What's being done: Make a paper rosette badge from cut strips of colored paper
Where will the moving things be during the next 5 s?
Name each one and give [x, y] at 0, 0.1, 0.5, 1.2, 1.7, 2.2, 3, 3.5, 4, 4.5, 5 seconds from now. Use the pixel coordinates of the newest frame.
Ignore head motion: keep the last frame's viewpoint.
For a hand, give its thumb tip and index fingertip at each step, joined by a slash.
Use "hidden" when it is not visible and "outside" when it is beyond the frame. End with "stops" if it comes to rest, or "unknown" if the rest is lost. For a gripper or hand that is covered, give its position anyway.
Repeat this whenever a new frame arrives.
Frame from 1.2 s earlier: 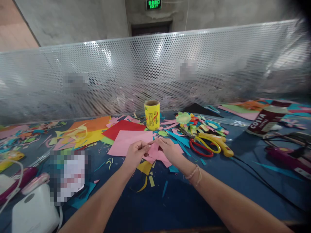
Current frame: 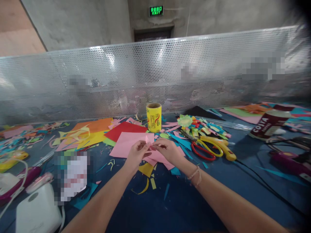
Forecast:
small pink paper square: [149, 142] [149, 142] [152, 146] [152, 147] [152, 147] [152, 150] [151, 146] stops
left hand: [151, 143]/[148, 145] [151, 144]/[149, 144] [152, 147]/[151, 148] [153, 151]/[152, 146] [152, 150]/[151, 149] [151, 149]/[149, 147] [149, 148]/[148, 143] [151, 149]/[149, 143] [149, 143]/[150, 143] stops
right hand: [153, 145]/[152, 148] [155, 143]/[154, 146] [156, 144]/[157, 141] [156, 148]/[153, 141] [153, 150]/[153, 147] [154, 149]/[152, 146] [152, 147]/[153, 144] stops

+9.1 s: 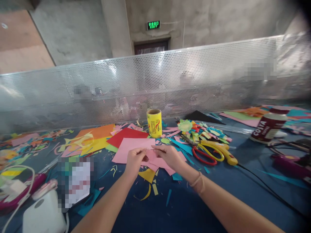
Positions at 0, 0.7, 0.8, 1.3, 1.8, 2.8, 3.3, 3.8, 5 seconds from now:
left hand: [148, 148]/[149, 153] [153, 152]/[148, 145] [152, 152]/[148, 144] [147, 150]/[147, 147] [147, 151]/[145, 145] [151, 151]/[149, 149] [146, 151]/[148, 151] [151, 150]/[147, 148] [153, 152]/[149, 150]
right hand: [153, 153]/[149, 147] [150, 158]/[145, 149] [150, 156]/[145, 153] [154, 150]/[155, 150] [156, 147]/[155, 146] [154, 151]/[156, 150] [156, 149]/[154, 149] [153, 151]/[154, 148] [152, 152]/[153, 150]

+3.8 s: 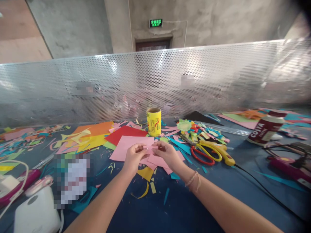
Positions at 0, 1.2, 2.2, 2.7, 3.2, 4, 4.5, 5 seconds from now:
left hand: [150, 148]/[146, 146] [152, 150]/[148, 148] [150, 148]/[148, 149] [150, 148]/[147, 149] [153, 151]/[148, 150] stops
right hand: [152, 149]/[153, 147] [151, 150]/[152, 148] [154, 150]/[152, 147] [153, 152]/[152, 146] [151, 152]/[150, 150] [153, 151]/[155, 156] [152, 151]/[153, 156] [156, 145]/[156, 149]

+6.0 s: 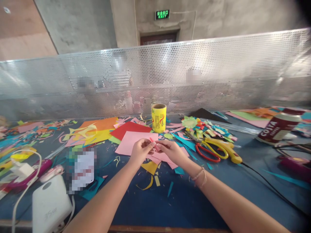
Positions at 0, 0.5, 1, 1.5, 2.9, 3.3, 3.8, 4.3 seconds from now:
left hand: [155, 142]/[152, 145] [154, 145]/[154, 144] [154, 146]/[154, 145] [152, 147]/[153, 146] [156, 145]/[155, 143] [155, 145]/[154, 148] [151, 142]/[150, 146] [154, 142]/[153, 145]
right hand: [158, 145]/[154, 147] [158, 146]/[164, 148] [158, 145]/[162, 147] [163, 144]/[160, 143] [158, 144]/[158, 144] [159, 146]/[157, 147] [163, 139]/[163, 140] [157, 144]/[158, 146]

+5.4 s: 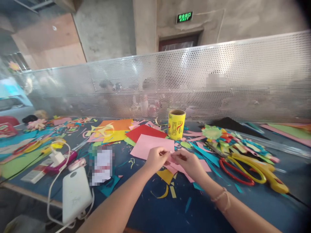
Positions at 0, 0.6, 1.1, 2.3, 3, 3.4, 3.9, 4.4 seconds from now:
small pink paper square: [171, 157] [170, 157] [169, 153] [170, 150] stops
left hand: [172, 152]/[170, 156] [167, 149]/[165, 155] [164, 146]/[162, 151] [175, 154]/[170, 147] [175, 154]/[170, 151] [176, 156]/[172, 149] [173, 151]/[171, 151] [171, 150]/[171, 150]
right hand: [173, 155]/[173, 158] [175, 153]/[173, 153] [177, 150]/[177, 151] [171, 156]/[170, 151] [172, 154]/[168, 150] [175, 152]/[173, 152] [176, 152]/[177, 150] [175, 152]/[174, 148]

